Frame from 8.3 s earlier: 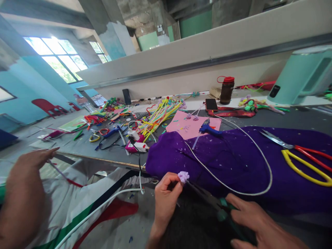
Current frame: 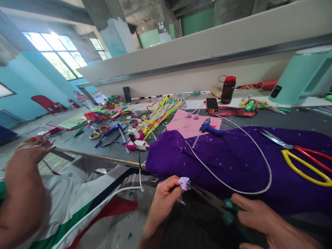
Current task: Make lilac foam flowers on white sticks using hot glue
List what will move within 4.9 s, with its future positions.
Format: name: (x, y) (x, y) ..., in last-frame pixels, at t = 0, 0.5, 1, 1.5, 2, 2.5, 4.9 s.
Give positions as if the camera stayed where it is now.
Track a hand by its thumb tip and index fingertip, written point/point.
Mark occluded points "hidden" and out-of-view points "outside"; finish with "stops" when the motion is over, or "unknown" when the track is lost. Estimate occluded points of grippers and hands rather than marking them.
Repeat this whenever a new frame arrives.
lilac flower on a stem: (184, 183) (177, 175) (181, 174) (181, 175) (182, 175) (182, 176) (177, 174)
left hand: (184, 187)/(186, 194) (179, 181)/(180, 181) (182, 181)/(182, 184) (182, 181)/(183, 185) (183, 182)/(183, 185) (183, 182)/(184, 185) (178, 180)/(178, 181)

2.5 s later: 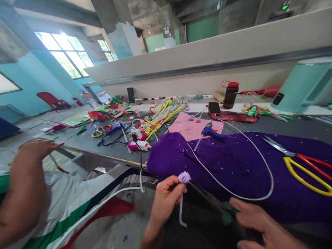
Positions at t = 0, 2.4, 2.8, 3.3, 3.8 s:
right hand: (244, 247)/(235, 227) outside/(233, 245) (231, 244)/(234, 239) (237, 246)/(226, 223) (241, 247)/outside

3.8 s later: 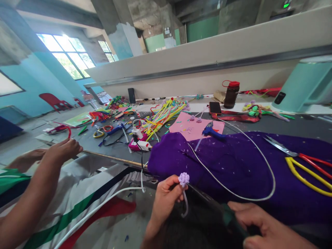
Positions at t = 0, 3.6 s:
green-handled pliers: (223, 211) (213, 209)
right hand: (242, 247)/outside (224, 245)/(227, 241)

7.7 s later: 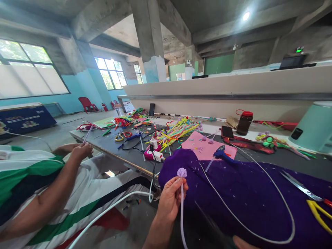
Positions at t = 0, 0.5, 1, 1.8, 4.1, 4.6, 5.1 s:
lilac flower on a stem: (182, 173) (181, 172) (181, 173) (187, 176) (195, 180) (193, 181) (190, 177)
green-handled pliers: hidden hidden hidden (264, 171) (258, 168) stops
left hand: (183, 179)/(184, 183) (181, 179)/(183, 183) (183, 181)/(185, 181) (192, 188)/(188, 184) (199, 189)/(198, 189) (198, 190)/(198, 190) (193, 185)/(194, 187)

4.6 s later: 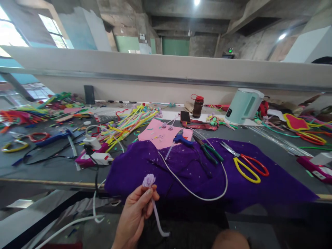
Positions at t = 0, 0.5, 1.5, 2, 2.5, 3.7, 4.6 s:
lilac flower on a stem: (149, 181) (143, 179) (156, 113) (155, 118) (153, 115) (158, 118) (152, 118)
lilac flower on a stem: (171, 128) (171, 128) (164, 125) (165, 107) (159, 110) (164, 114) (160, 116)
left hand: (155, 190)/(155, 189) (147, 188)/(150, 188) (158, 116)/(160, 118) (156, 120)/(158, 122) (153, 119)/(157, 119) (164, 123)/(161, 125) (162, 122)/(159, 126)

